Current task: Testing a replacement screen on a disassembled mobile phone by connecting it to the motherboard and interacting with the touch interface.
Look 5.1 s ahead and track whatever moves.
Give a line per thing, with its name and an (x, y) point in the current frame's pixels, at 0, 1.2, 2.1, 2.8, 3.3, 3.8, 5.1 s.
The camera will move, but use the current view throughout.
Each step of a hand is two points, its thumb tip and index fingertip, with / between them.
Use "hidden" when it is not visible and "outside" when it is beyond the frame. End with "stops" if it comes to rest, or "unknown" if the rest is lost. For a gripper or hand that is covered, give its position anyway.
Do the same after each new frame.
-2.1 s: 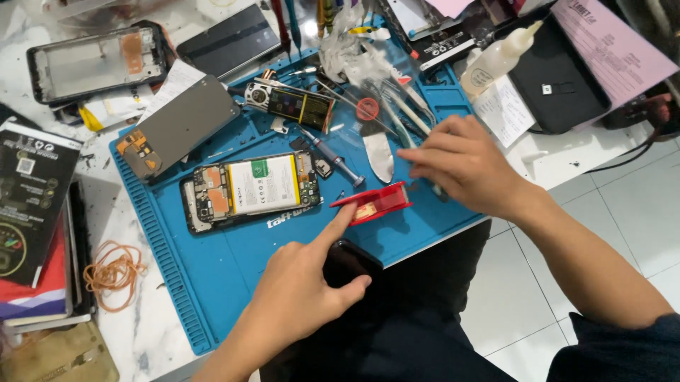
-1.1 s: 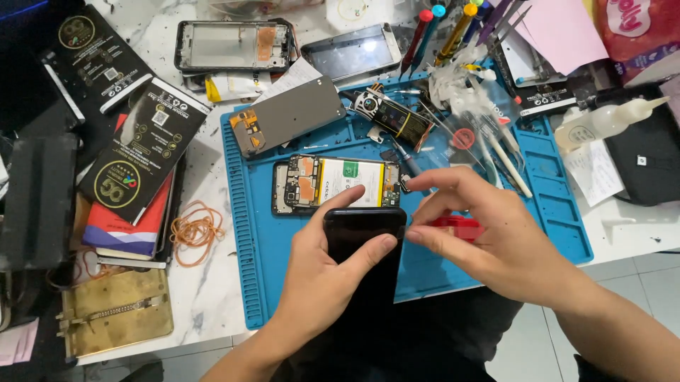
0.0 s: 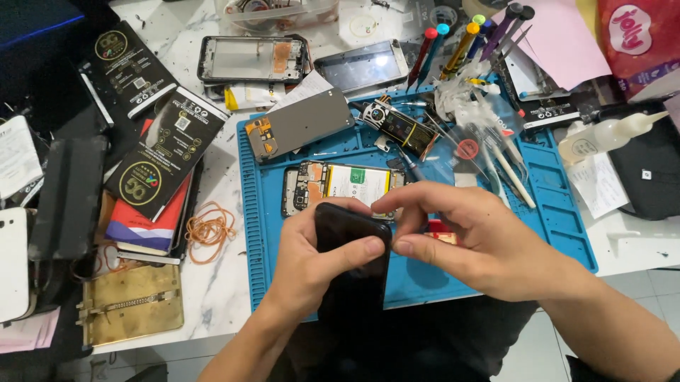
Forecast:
black smartphone: (352, 271) (349, 253) (410, 122) (432, 67) (438, 84) (405, 113) (375, 123)
left hand: (378, 242)/(367, 214) (381, 217)/(373, 179) (476, 202)/(512, 89) unknown
right hand: (399, 240)/(374, 209) (403, 174)/(376, 164) (447, 87)/(412, 89) (479, 78)/(424, 58) (434, 125)/(436, 85) (447, 130)/(406, 101) (407, 193)/(380, 136)

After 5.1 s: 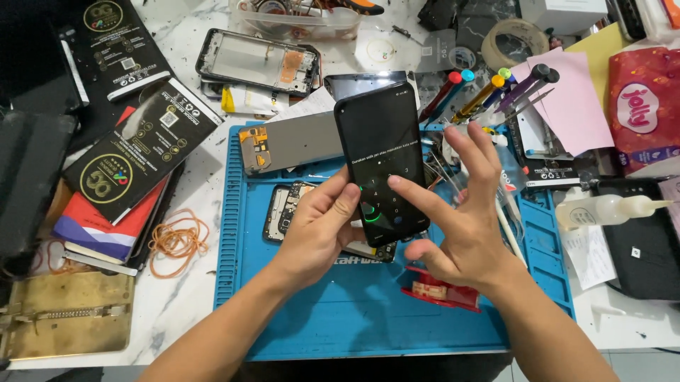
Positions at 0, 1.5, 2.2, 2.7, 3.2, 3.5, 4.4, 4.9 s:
black smartphone: (382, 164) (394, 181) (398, 181) (413, 199) (412, 199) (411, 196) (397, 183) (378, 169)
left hand: (356, 189)/(378, 164) (358, 193)/(374, 164) (358, 196)/(374, 163) (371, 209)/(391, 178) (368, 207)/(389, 176) (363, 205)/(384, 175) (359, 198)/(375, 163) (345, 186)/(354, 152)
right hand: (410, 255)/(389, 184) (461, 185)/(448, 146) (454, 184)/(454, 154) (472, 183)/(474, 129) (470, 185)/(469, 129) (455, 196)/(453, 143) (482, 225)/(436, 195) (404, 249)/(442, 140)

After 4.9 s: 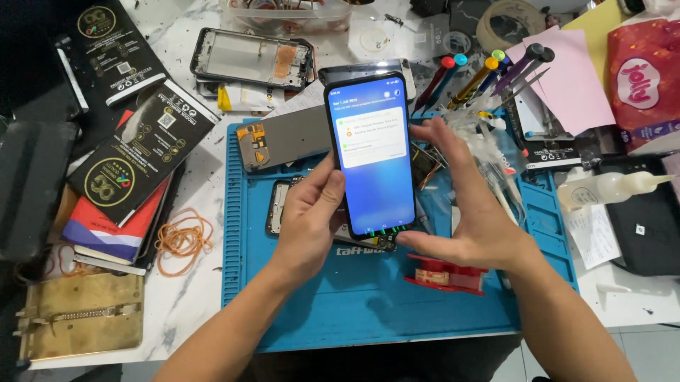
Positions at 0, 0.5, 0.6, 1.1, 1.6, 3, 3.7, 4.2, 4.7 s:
black smartphone: (373, 157) (383, 163) (381, 161) (376, 156) (377, 159) (379, 164) (380, 162) (379, 162) (384, 166)
left hand: (340, 176)/(349, 142) (351, 184)/(361, 146) (348, 182)/(359, 145) (341, 180)/(352, 146) (343, 182)/(353, 147) stops
right hand: (402, 235)/(433, 124) (429, 186)/(458, 106) (426, 191)/(450, 106) (406, 227)/(410, 135) (402, 240)/(406, 139) (403, 245)/(404, 147) (404, 246)/(403, 148) (401, 245)/(401, 150) (430, 176)/(398, 161)

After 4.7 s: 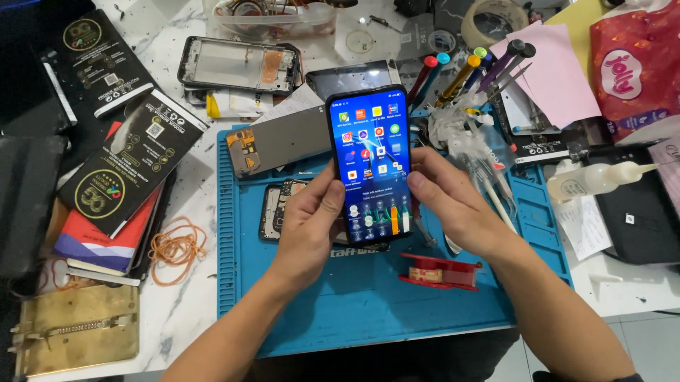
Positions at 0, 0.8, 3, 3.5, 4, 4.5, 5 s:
black smartphone: (371, 167) (368, 164) (379, 169) (386, 180) (389, 164) (371, 172) (374, 167)
right hand: (416, 174)/(385, 161) (417, 173)/(390, 151) (422, 196)/(368, 162) (436, 202)/(376, 159) (437, 190)/(382, 155) (419, 199)/(372, 166) (423, 194)/(376, 159)

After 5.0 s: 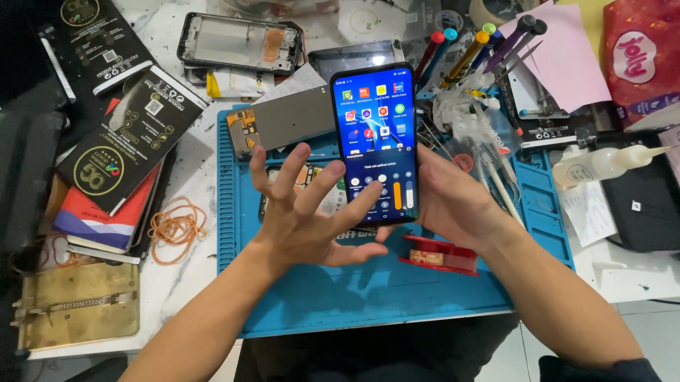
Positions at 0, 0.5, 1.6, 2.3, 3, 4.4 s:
black smartphone: (376, 144) (375, 146) (383, 140) (382, 145) (360, 166) (353, 175)
left hand: (389, 254)/(377, 188) (389, 252)/(382, 185) (338, 300)/(290, 251) (338, 197)/(314, 154) (335, 173)/(346, 148) (334, 168)/(342, 158)
right hand: (425, 171)/(378, 138) (424, 173)/(377, 139) (429, 162)/(377, 128) (430, 174)/(378, 136) (407, 195)/(360, 161) (396, 209)/(355, 171)

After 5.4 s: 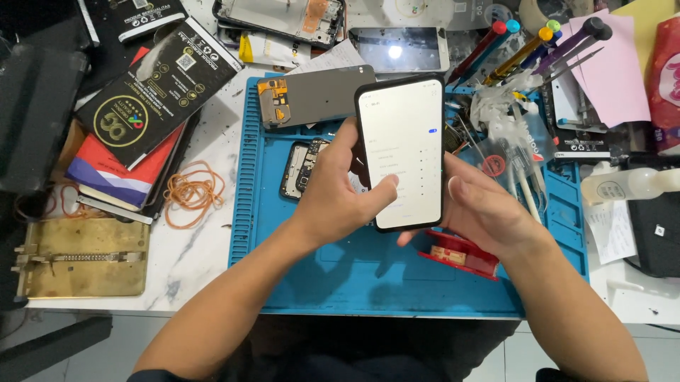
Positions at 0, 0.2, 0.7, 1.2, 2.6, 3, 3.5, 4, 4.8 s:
black smartphone: (402, 154) (404, 152) (406, 151) (406, 150) (394, 162) (396, 162) (407, 153) (412, 143) (413, 142)
left hand: (394, 177)/(387, 133) (397, 189)/(387, 133) (402, 212)/(386, 141) (397, 189)/(392, 127) (373, 151)/(383, 136) (374, 151)/(383, 144) (381, 162)/(395, 131) (383, 174)/(390, 111) (402, 189)/(382, 90)
right hand: (452, 186)/(397, 149) (456, 183)/(400, 151) (459, 183)/(402, 148) (457, 181)/(399, 147) (449, 192)/(390, 159) (451, 191)/(391, 157) (460, 180)/(397, 146) (462, 175)/(405, 136) (454, 187)/(415, 136)

